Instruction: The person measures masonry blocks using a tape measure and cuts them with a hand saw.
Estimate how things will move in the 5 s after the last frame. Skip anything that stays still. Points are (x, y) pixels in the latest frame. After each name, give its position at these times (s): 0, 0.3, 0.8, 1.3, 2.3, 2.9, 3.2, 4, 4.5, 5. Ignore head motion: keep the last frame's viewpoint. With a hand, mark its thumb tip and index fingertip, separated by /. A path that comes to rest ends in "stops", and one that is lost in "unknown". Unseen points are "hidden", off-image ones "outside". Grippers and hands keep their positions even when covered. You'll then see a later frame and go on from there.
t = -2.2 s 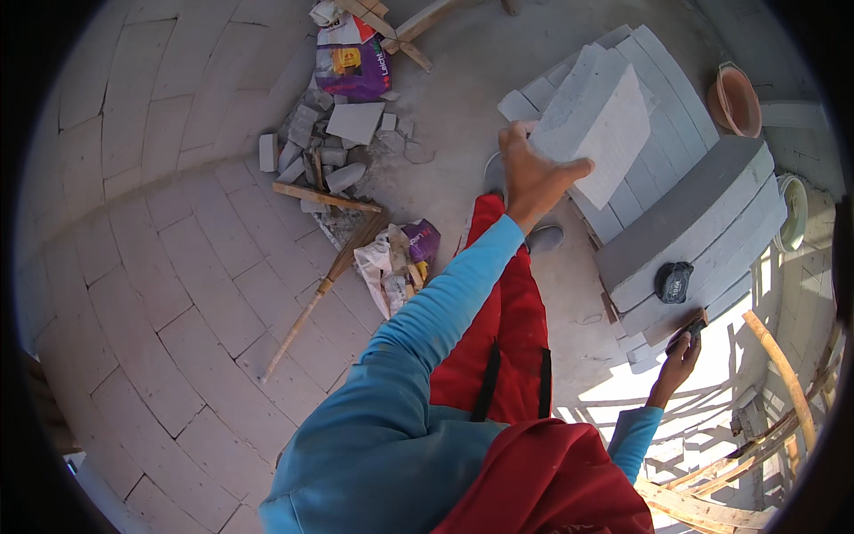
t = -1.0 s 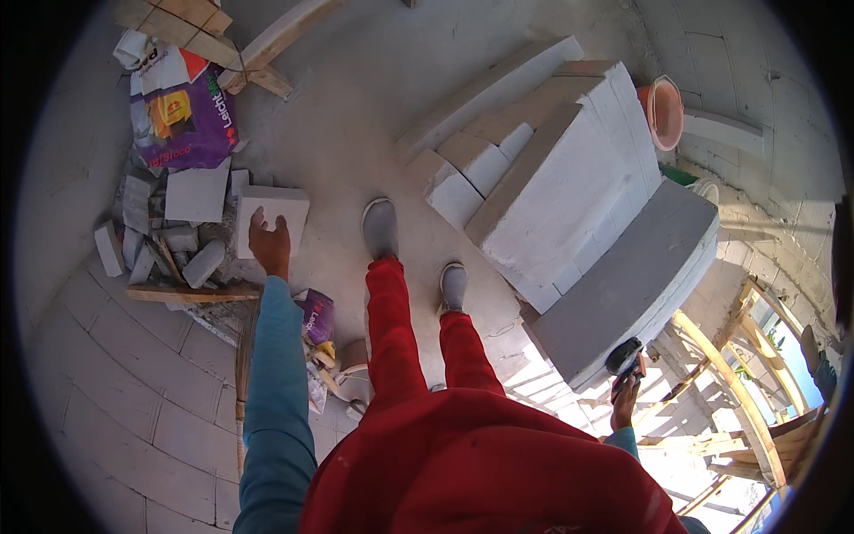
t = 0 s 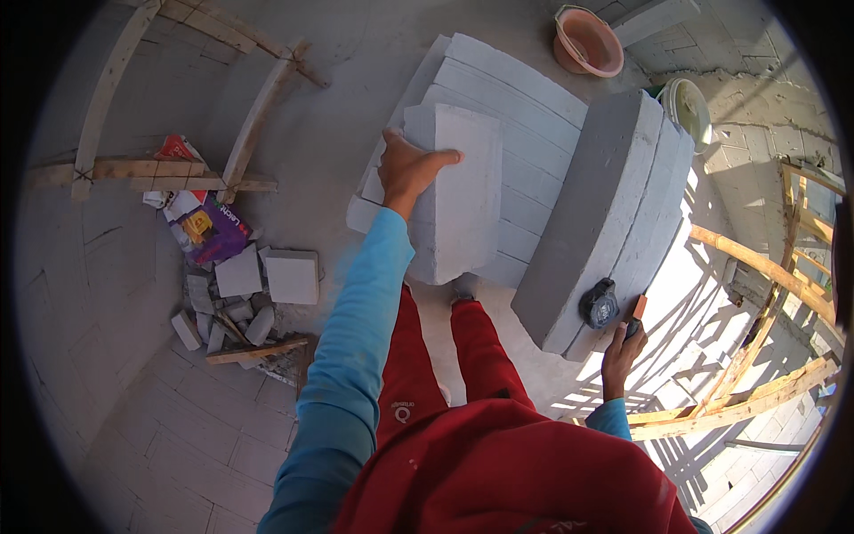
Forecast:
medium gray block offcut: (455, 194) (339, 230) (270, 305) (287, 281) stops
long gray masonry block: (588, 220) (588, 220) (588, 220) (588, 220) (588, 220) (575, 208) (578, 212) (521, 223) (478, 214) (462, 215)
black tape measure: (599, 304) (599, 304) (599, 304) (599, 304) (599, 304) (597, 306) (588, 303) (576, 307) (513, 325) (494, 337)
hand saw with orange handle: (636, 314) (643, 314) (658, 312) (667, 325) (644, 325) (637, 310) (637, 310) (637, 310) hidden hidden
left hand: (455, 158)/(400, 142) (308, 242)/(281, 258) (256, 320)/(250, 324) (287, 303)/(285, 307) (501, 314)/(514, 325) (506, 309)/(521, 302) (515, 309)/(531, 302) (402, 299)/(412, 288) (348, 259)/(346, 248) (339, 256)/(330, 232)
right hand: (623, 327)/(636, 320) (629, 320)/(642, 316) (639, 318)/(650, 306) (651, 329)/(658, 330) (621, 372)/(631, 365) (578, 326)/(613, 295) (564, 314)/(601, 284) (585, 300)/(575, 292) (534, 321)/(513, 312) (511, 337)/(495, 322)

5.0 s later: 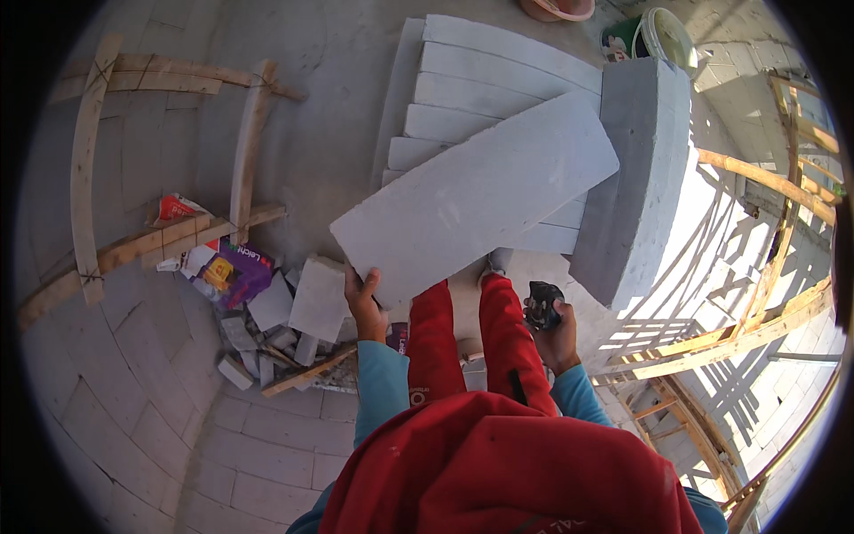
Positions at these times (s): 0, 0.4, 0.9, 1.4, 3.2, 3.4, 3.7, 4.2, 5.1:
black tape measure: (542, 306) (523, 296) (447, 295) (422, 314) (355, 303) (357, 304) (357, 302) (352, 306) (351, 305)
left hand: (376, 270)/(358, 248) (368, 249)/(351, 233) (443, 300)/(433, 258) (427, 331)/(421, 303) (375, 288)/(376, 280) (378, 288)/(377, 285) stops
right hand: (558, 302)/(539, 291) (530, 300)/(517, 281) (443, 324)/(449, 271) (440, 303)/(439, 302) (494, 232)/(503, 228) unknown

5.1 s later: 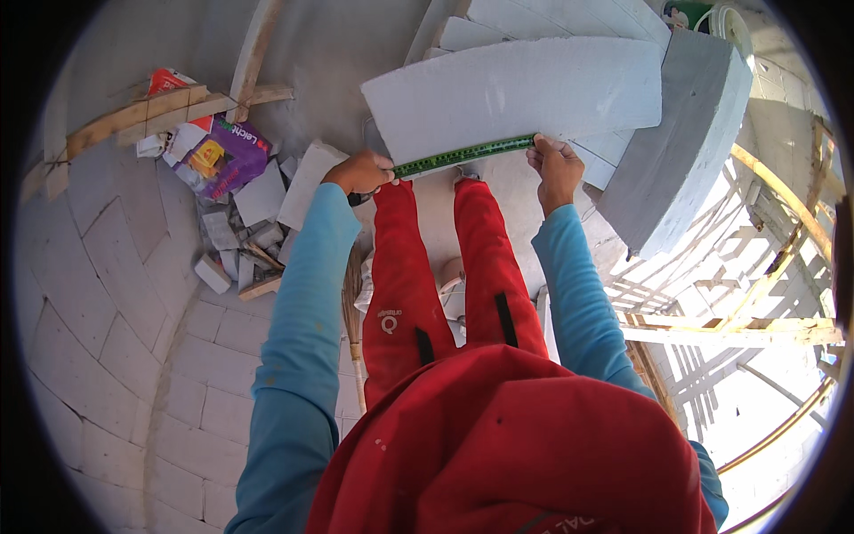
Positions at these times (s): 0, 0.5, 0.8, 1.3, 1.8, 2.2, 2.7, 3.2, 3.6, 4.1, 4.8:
black tape measure: (360, 194) (358, 181) (331, 125) (336, 118) (332, 122) (328, 125) (322, 153) (582, 218) (690, 183) (699, 202) (699, 202)
hand saw with orange handle: hidden hidden hidden hidden hidden hidden hidden (654, 254) (666, 205) (686, 228) (617, 182)
left hand: (390, 174)/(390, 180) (387, 163)/(391, 167) (361, 109)/(364, 113) (366, 105)/(367, 111) (365, 108)/(368, 112) (365, 106)/(367, 114) (366, 145)/(369, 137) (588, 238)/(606, 193) (684, 215)/(708, 204) (599, 202)/(593, 170) (476, 58)/(446, 32)
right hand: (539, 135)/(540, 139) (541, 119)/(543, 121) (530, 71)/(532, 73) (531, 62)/(533, 63) (529, 60)/(530, 61) (527, 55)/(528, 58) (534, 84)/(536, 87) (598, 275)/(589, 273) (617, 247)/(632, 238) (659, 263)/(665, 257) (618, 249)/(641, 221)

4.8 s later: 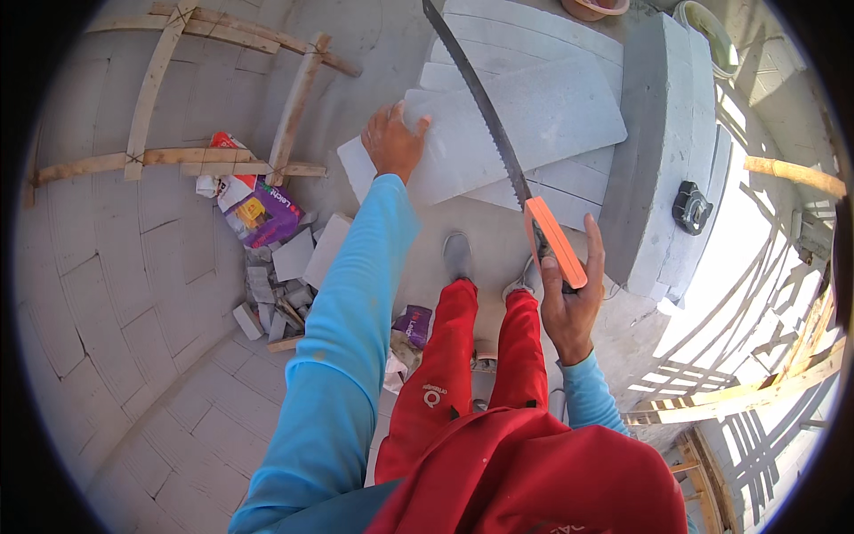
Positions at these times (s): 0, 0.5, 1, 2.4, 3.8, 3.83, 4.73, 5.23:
hand saw with orange handle: (514, 174) (476, 156) (485, 184) (510, 233) (497, 205) (498, 205) (506, 240) (503, 223)
left hand: (426, 120)/(401, 104) (455, 95)/(433, 101) (452, 91)/(434, 100) (461, 123)/(416, 92) (457, 120)/(415, 94) stops
right hand: (553, 258)/(579, 223) (495, 210)/(508, 182) (511, 251)/(522, 222) (519, 295)/(532, 268) (508, 270)/(518, 240) (511, 276)/(522, 246) (523, 291)/(534, 266) (524, 293)/(534, 269)

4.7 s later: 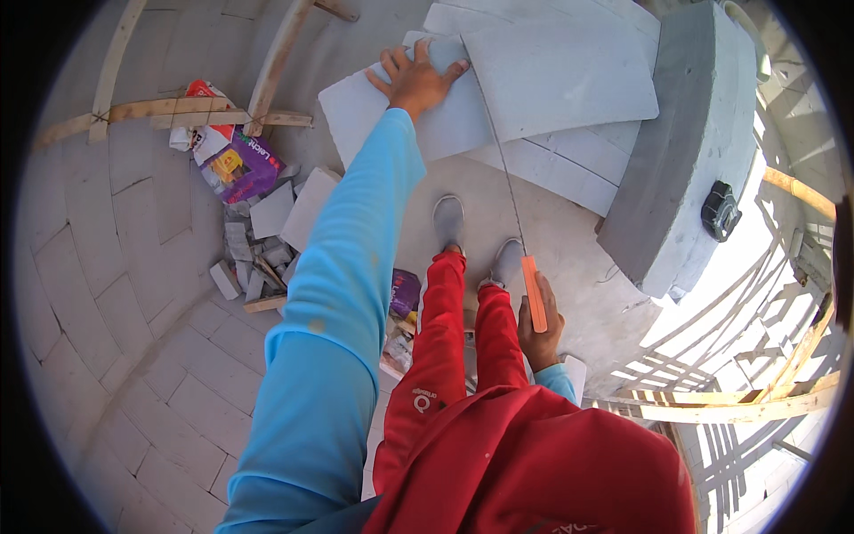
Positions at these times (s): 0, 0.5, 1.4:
hand saw with orange handle: (515, 214) (514, 192) (510, 167)
left hand: (469, 66)/(426, 40) (469, 64)/(428, 35) (451, 45)/(425, 31)
right hand: (526, 274)/(542, 247) (525, 275)/(541, 250) (524, 244)/(534, 212)

